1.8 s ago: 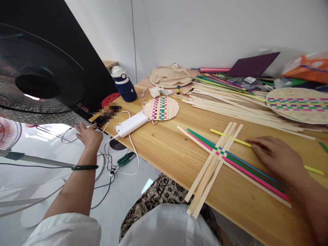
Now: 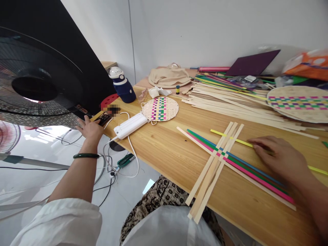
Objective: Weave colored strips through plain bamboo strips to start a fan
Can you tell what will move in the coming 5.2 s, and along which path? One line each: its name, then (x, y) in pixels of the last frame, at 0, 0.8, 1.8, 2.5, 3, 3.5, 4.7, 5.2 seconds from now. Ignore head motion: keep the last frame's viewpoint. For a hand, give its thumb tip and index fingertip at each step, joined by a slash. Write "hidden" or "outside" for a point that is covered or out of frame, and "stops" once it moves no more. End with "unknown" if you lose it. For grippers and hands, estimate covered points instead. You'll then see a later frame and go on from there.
left hand: (102, 125)/(101, 121) (98, 124)/(92, 117) unknown

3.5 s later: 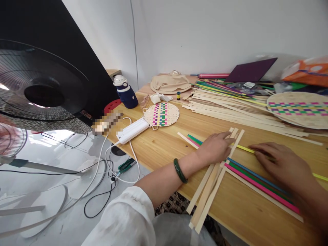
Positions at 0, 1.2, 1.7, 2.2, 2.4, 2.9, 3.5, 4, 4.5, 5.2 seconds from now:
yellow bamboo strip: (264, 155) (263, 154) (262, 154) (262, 155) (263, 155) (263, 155) (260, 154) (262, 155) (253, 158) (237, 150)
left hand: (230, 146)/(235, 140) (104, 124)/(98, 121) unknown
right hand: (255, 152)/(248, 149) (256, 152)/(249, 148) (255, 152)/(249, 149) (256, 152)/(249, 149) (255, 152)/(249, 149) (255, 152)/(249, 149) (255, 151)/(248, 148) (253, 156)/(250, 151) (247, 155)/(245, 155) (243, 154)/(237, 152)

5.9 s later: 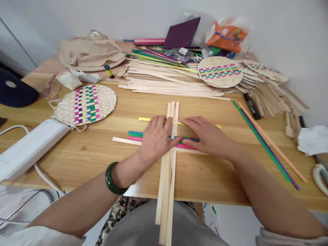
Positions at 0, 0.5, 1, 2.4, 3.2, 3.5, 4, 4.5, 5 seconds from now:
cross-shaped weave of plain and colored strips: (171, 141) (170, 135) (170, 134) (177, 139) stops
left hand: (181, 138)/(171, 120) (177, 130)/(169, 114) (177, 132)/(171, 113) (185, 142)/(177, 118) (179, 132)/(175, 118) (177, 131)/(173, 115) (173, 147)/(175, 122) (171, 149)/(177, 124) (170, 149)/(178, 126)
right hand: (182, 141)/(179, 124) (180, 141)/(178, 121) (188, 126)/(183, 115) (187, 140)/(181, 122) (184, 142)/(181, 124) (184, 146)/(180, 123) (184, 146)/(180, 124) (184, 148)/(180, 126) (184, 149)/(179, 127)

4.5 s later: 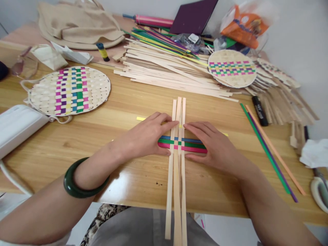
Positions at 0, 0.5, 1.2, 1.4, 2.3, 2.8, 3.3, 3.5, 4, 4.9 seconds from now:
yellow bamboo strip: (181, 126) (181, 128) (181, 135) (182, 136) (181, 136) stops
left hand: (171, 152)/(179, 124) (170, 152)/(180, 127) (169, 149)/(180, 133) (172, 150)/(179, 132) (170, 151)/(175, 135) (168, 152)/(171, 137) (169, 152)/(170, 138) (168, 152)/(170, 137) (170, 152)/(170, 138) (166, 133)/(168, 135)
right hand: (186, 152)/(183, 127) (185, 153)/(182, 128) (187, 152)/(179, 133) (189, 151)/(183, 132) (187, 156)/(183, 137) (189, 154)/(180, 137) (187, 154)/(181, 138) (188, 154)/(181, 139) (188, 155)/(181, 139) (191, 139)/(186, 134)

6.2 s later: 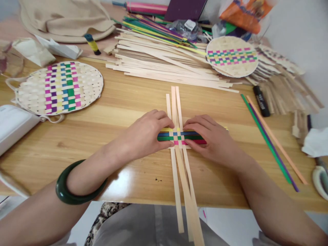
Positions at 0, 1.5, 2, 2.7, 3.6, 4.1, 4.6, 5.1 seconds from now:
left hand: (174, 142)/(173, 130) (166, 139)/(168, 134) (166, 136)/(168, 135) (167, 137)/(169, 136) (169, 137)/(172, 127) (170, 140)/(170, 131) (170, 142)/(170, 132) (187, 157)/(191, 118)
right hand: (186, 139)/(181, 133) (187, 137)/(185, 130) (189, 141)/(183, 134) (185, 142)/(181, 132) (189, 140)/(184, 128) (188, 142)/(181, 129) (185, 144)/(181, 131) (199, 127)/(193, 121)

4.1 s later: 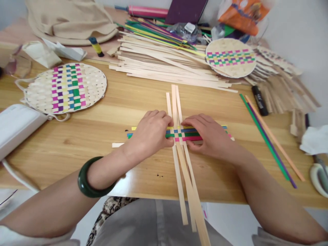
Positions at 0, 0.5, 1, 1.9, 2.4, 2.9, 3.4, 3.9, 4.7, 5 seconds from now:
cross-shaped weave of plain and colored strips: (178, 135) (178, 137) (178, 138) (174, 129) stops
purple bamboo strip: (271, 144) (271, 144) (271, 144) (271, 144) (271, 144) (271, 144) (271, 144) (271, 144) (274, 146) (293, 137)
left hand: (170, 137)/(170, 129) (170, 140)/(170, 130) (187, 153)/(190, 116) (172, 115)/(173, 109) (198, 130)/(197, 109) (200, 125)/(196, 135) (163, 93)/(169, 90) (160, 92)/(159, 81) (164, 93)/(163, 85) (165, 93)/(164, 86)
right hand: (188, 139)/(181, 127) (186, 142)/(181, 129) (198, 125)/(193, 120) (230, 100)/(222, 104) (271, 85)/(232, 92) (242, 93)/(198, 103) (232, 99)/(225, 98) (250, 113)/(247, 111) (252, 105)/(246, 103) (246, 103)/(238, 99)

